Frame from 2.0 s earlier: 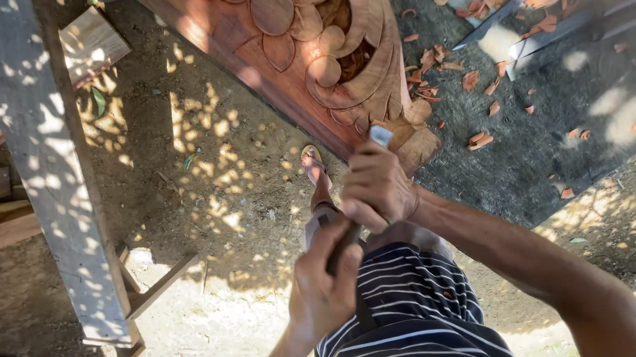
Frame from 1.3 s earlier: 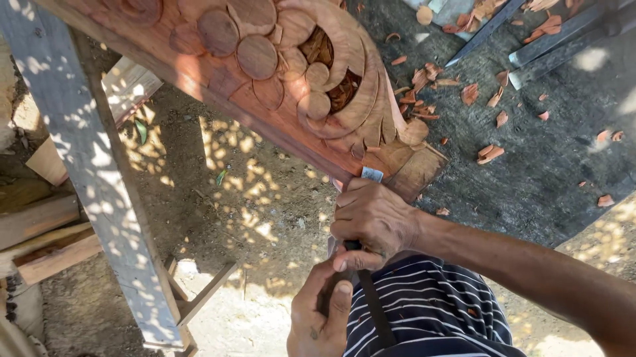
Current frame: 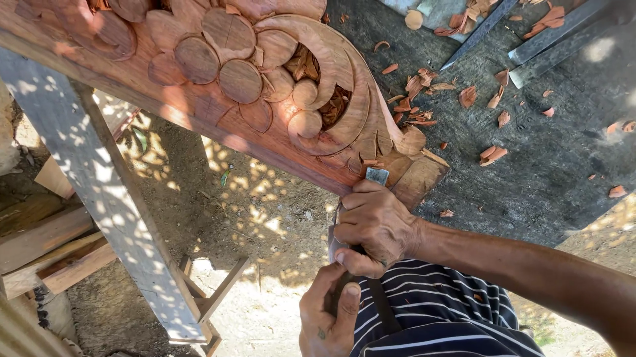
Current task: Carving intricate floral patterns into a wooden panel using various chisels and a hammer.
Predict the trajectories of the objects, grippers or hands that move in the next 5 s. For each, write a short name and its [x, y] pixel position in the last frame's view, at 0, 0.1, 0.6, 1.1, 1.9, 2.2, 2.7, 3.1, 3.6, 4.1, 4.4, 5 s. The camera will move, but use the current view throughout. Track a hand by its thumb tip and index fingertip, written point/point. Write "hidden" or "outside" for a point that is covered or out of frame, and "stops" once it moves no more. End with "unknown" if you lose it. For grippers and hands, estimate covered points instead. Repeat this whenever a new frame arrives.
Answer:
wide flat chisel with long wooden handle: [355, 243] [356, 243] [360, 247] [366, 241] [363, 240] [364, 240] [364, 237] [364, 239] [383, 291] [369, 251] [371, 247] [370, 237]
left hand: [353, 284]/[353, 262] [353, 284]/[354, 262] [357, 293]/[352, 260] [362, 281]/[363, 264] [363, 283]/[362, 265] [363, 279]/[365, 261] [348, 332]/[345, 316] [363, 310]/[351, 320] [383, 325]/[377, 285] [360, 291]/[361, 263] [362, 289]/[362, 263] [363, 272]/[364, 252]
right hand: [345, 257]/[358, 241] [347, 256]/[359, 241] [347, 259]/[360, 245] [346, 268]/[367, 241] [345, 263]/[370, 238] [348, 256]/[369, 235] [348, 238]/[358, 232] [353, 236]/[365, 229] [369, 298]/[380, 273] [348, 268]/[371, 244] [346, 252]/[375, 240] [347, 236]/[374, 232]

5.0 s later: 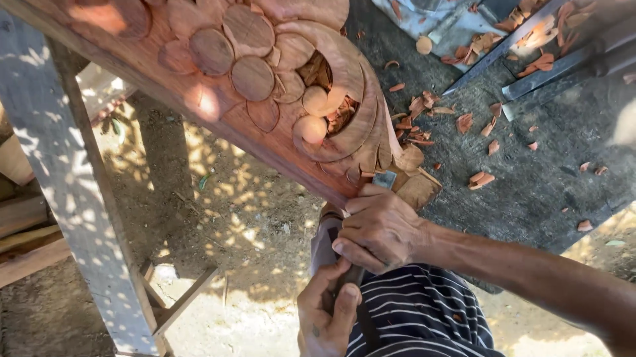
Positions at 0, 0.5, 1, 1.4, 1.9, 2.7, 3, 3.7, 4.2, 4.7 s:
wide flat chisel with long wooden handle: [358, 253] [349, 247] [358, 261] [362, 261] [376, 263] [358, 251] [369, 305] [324, 284] [325, 282] [323, 270]
left hand: [348, 287]/[349, 266] [332, 282]/[335, 260] [347, 296]/[350, 274] [356, 296]/[357, 278] [368, 302]/[367, 279] [348, 287]/[348, 260] [354, 337]/[353, 313] [315, 326]/[313, 302] [316, 324]/[314, 299] [320, 297]/[328, 273]
right hand: [337, 250]/[364, 249] [336, 255]/[352, 240] [342, 276]/[360, 252] [346, 283]/[366, 256] [358, 279]/[381, 258] [339, 263]/[356, 248] [359, 303]/[361, 271] [364, 150]/[355, 119] [406, 116]/[392, 109] [312, 296]/[324, 261]

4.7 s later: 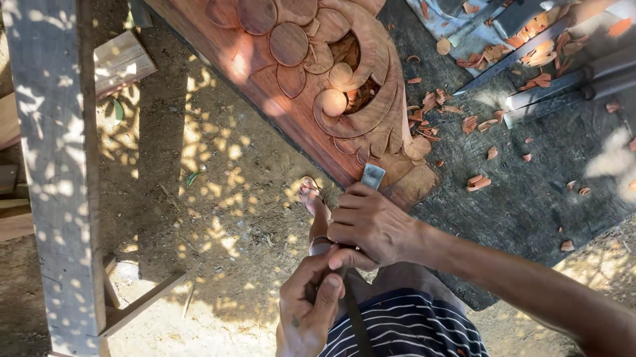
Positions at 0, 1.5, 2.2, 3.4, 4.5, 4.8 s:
wide flat chisel with long wooden handle: [340, 248] [355, 244] [401, 252] [468, 227] [442, 99] outside
left hand: [333, 277]/[339, 257] [343, 281]/[345, 258] [389, 288]/[386, 270] [486, 266]/[465, 245] [224, 311]/[253, 273] [236, 260]/[262, 245]
right hand: [330, 268]/[342, 238] [344, 262]/[359, 237] [374, 273]/[394, 245] [424, 237]/[444, 224] [454, 163]/[433, 167] [452, 45]/[466, 18]

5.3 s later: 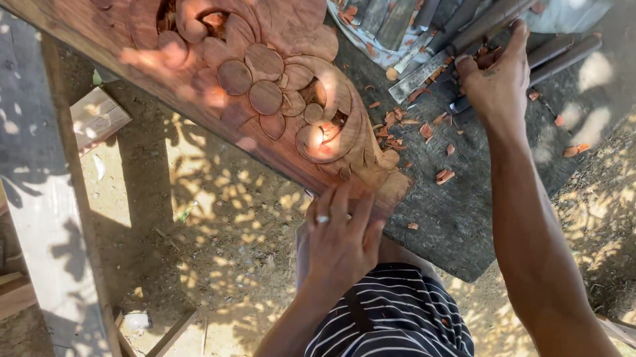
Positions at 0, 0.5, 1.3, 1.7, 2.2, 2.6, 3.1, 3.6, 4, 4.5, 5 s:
pointed skew chisel with wooden handle: [487, 58] [510, 33] [388, 258] [355, 243] [364, 244] [393, 256] [366, 255] [363, 261] [359, 243] [358, 237] [366, 244]
left hand: [377, 225]/[363, 195] [400, 212]/[384, 177] [324, 302]/[333, 255] [354, 286]/[352, 270] [374, 293]/[359, 267] [403, 308]/[392, 290] [370, 305]/[363, 282] [353, 294]/[354, 265] [358, 280]/[355, 249] [364, 285]/[350, 255] [374, 288]/[361, 264]
right hand: [470, 62]/[514, 21] [502, 30]/[523, 20] [365, 270]/[386, 253] [342, 277]/[358, 250] [346, 273]/[367, 247] [381, 283]/[401, 260] [356, 288]/[371, 257] [346, 275]/[367, 246] [343, 244]/[365, 231] [344, 252]/[365, 233] [354, 258]/[373, 233]

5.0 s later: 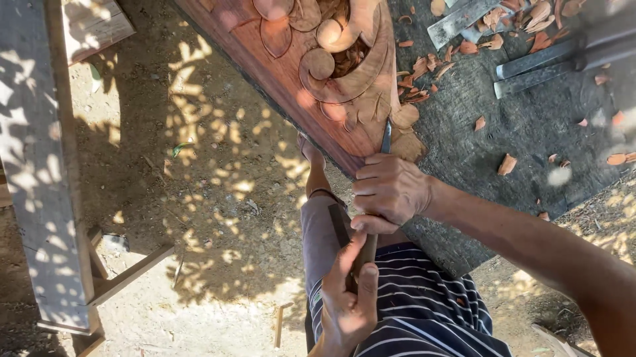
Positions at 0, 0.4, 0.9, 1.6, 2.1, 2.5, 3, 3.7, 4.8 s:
pointed skew chisel with wooden handle: [372, 213] [370, 209] [362, 214] [364, 224] [362, 217] [367, 223] [376, 211] [371, 212] [371, 210]
left hand: [367, 264]/[357, 236] [364, 260]/[355, 228] [356, 264]/[345, 233] [367, 270]/[355, 241] [370, 263]/[361, 237] [371, 265]/[361, 241] [381, 259]/[374, 238] [372, 266]/[363, 238] [374, 259]/[367, 235]
right hand: [353, 227]/[380, 205] [350, 221]/[374, 203] [342, 234]/[373, 207] [342, 241]/[370, 220] [342, 244]/[365, 219] [337, 241]/[364, 223] [348, 236]/[365, 214] [347, 244]/[368, 216] [345, 237]/[363, 215]

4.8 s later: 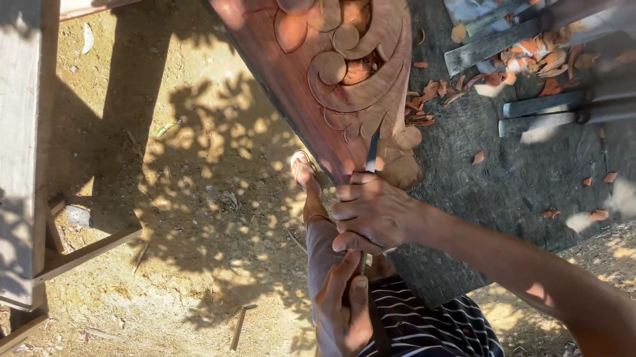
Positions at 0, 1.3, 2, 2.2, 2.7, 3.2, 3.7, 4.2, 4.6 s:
pointed skew chisel with wooden handle: [362, 226] [354, 239] [351, 230] [357, 224] [337, 229] [246, 316] outside stops
left hand: [358, 275]/[354, 250] [355, 282]/[347, 261] [346, 274]/[345, 251] [354, 269]/[352, 246] [325, 312]/[321, 277] outside/[330, 314] outside outside outside
right hand: [333, 250]/[354, 231] [324, 260]/[352, 240] [332, 254]/[357, 231] [328, 245]/[356, 226] [343, 206]/[353, 217] [515, 326]/[451, 267] [604, 181]/[614, 177] [547, 182]/[564, 179] [512, 130]/[590, 124]

